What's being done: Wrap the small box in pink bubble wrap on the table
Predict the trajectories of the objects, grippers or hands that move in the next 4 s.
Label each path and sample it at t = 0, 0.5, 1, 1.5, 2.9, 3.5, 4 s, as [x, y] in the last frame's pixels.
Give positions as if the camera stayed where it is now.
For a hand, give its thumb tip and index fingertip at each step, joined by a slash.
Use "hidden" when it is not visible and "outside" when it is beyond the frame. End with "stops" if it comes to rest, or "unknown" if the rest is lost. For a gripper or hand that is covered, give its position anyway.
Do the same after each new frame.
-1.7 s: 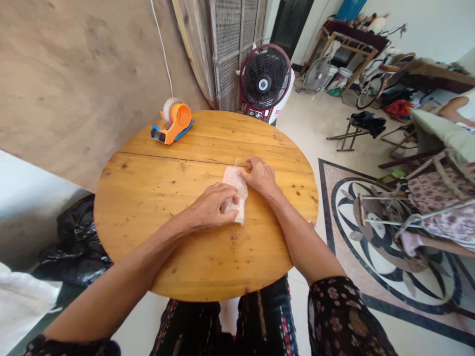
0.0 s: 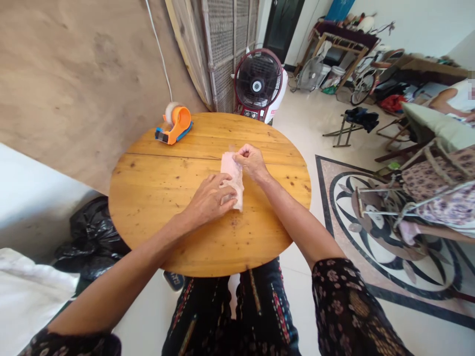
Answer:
pink bubble wrap: [232, 177] [234, 180] [231, 179] [230, 182] [229, 185] [227, 196] [228, 197]
left hand: [233, 198]/[235, 197] [233, 199]/[235, 196] [231, 199]/[233, 194] [231, 198]/[234, 193] [231, 198]/[225, 182] [229, 197]/[219, 178] [225, 204]/[228, 189]
right hand: [234, 156]/[240, 157] [236, 164]/[245, 166] [235, 162]/[244, 164] [237, 169]/[244, 170] [230, 177]/[236, 177] [231, 194]/[226, 196] [231, 202]/[225, 203]

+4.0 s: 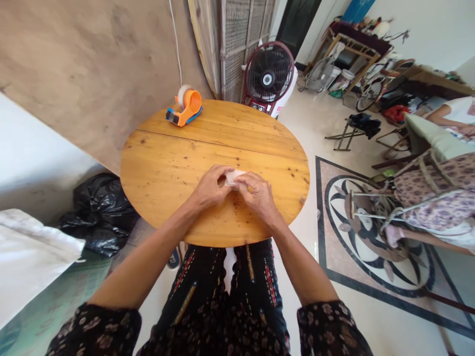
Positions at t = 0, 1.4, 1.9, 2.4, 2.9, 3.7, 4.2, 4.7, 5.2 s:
left hand: [231, 184]/[235, 171] [231, 187]/[239, 173] [235, 186]/[237, 173] [230, 172]/[229, 174] [234, 179]/[226, 157] stops
right hand: [237, 182]/[232, 183] [241, 196]/[230, 193] [242, 195]/[234, 183] [235, 182]/[238, 160] [235, 177]/[239, 159] [236, 176]/[239, 158] [236, 176]/[238, 160] stops

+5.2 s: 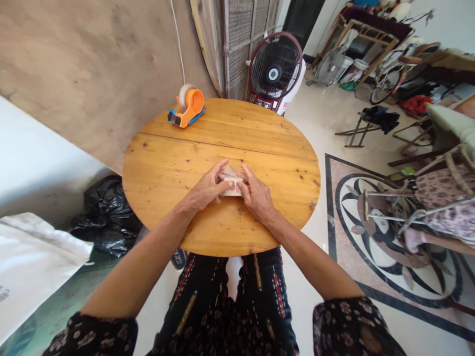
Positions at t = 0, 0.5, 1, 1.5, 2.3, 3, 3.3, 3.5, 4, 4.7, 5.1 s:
left hand: [236, 183]/[228, 161] [236, 184]/[230, 159] [237, 185]/[232, 161] [240, 187]/[236, 164] [239, 189]/[243, 172] [232, 189]/[238, 169] [232, 188]/[237, 169] [233, 186]/[236, 167] [232, 197]/[234, 163] [233, 193]/[241, 174] [228, 195]/[239, 169]
right hand: [239, 183]/[240, 163] [240, 182]/[242, 162] [241, 183]/[241, 164] [240, 181]/[236, 171] [239, 186]/[234, 187] [241, 192]/[234, 191] [245, 186]/[247, 168] [237, 194]/[241, 166] [235, 196]/[242, 165] [235, 191]/[245, 164] [237, 188]/[245, 165]

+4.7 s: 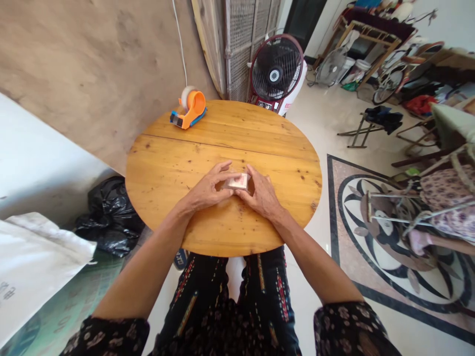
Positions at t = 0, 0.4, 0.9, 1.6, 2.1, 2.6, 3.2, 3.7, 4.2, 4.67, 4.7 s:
left hand: [234, 193]/[242, 174] [229, 195]/[240, 170] [230, 194]/[230, 159] [233, 189]/[232, 159] [227, 185]/[232, 165] [229, 187]/[233, 165] [233, 189]/[232, 158] [234, 189]/[235, 164] [230, 188]/[234, 171] stops
right hand: [236, 191]/[246, 165] [238, 188]/[245, 166] [242, 195]/[248, 163] [243, 190]/[250, 162] [243, 189]/[248, 167] [243, 189]/[248, 164] [242, 191]/[245, 166] [242, 191]/[244, 169] [241, 189]/[245, 175] [243, 190]/[248, 169] [242, 190]/[248, 170]

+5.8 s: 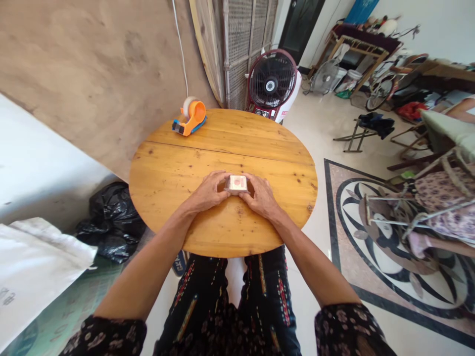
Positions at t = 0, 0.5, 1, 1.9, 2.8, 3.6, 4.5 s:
right hand: [241, 193]/[241, 175] [239, 194]/[243, 178] [239, 196]/[242, 180] [239, 197]/[241, 180] [241, 193]/[244, 177] [242, 196]/[247, 172] [249, 169]/[244, 162]

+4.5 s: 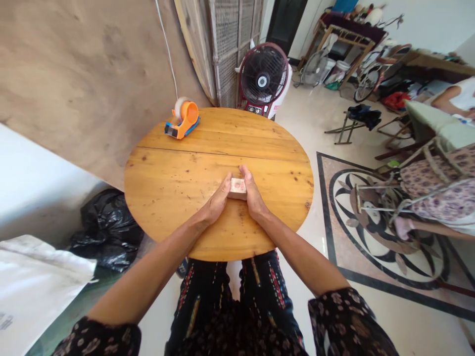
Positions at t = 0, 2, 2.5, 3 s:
right hand: [248, 173]/[242, 164] [237, 172]/[236, 162] [245, 169]/[237, 161] [249, 169]/[245, 164]

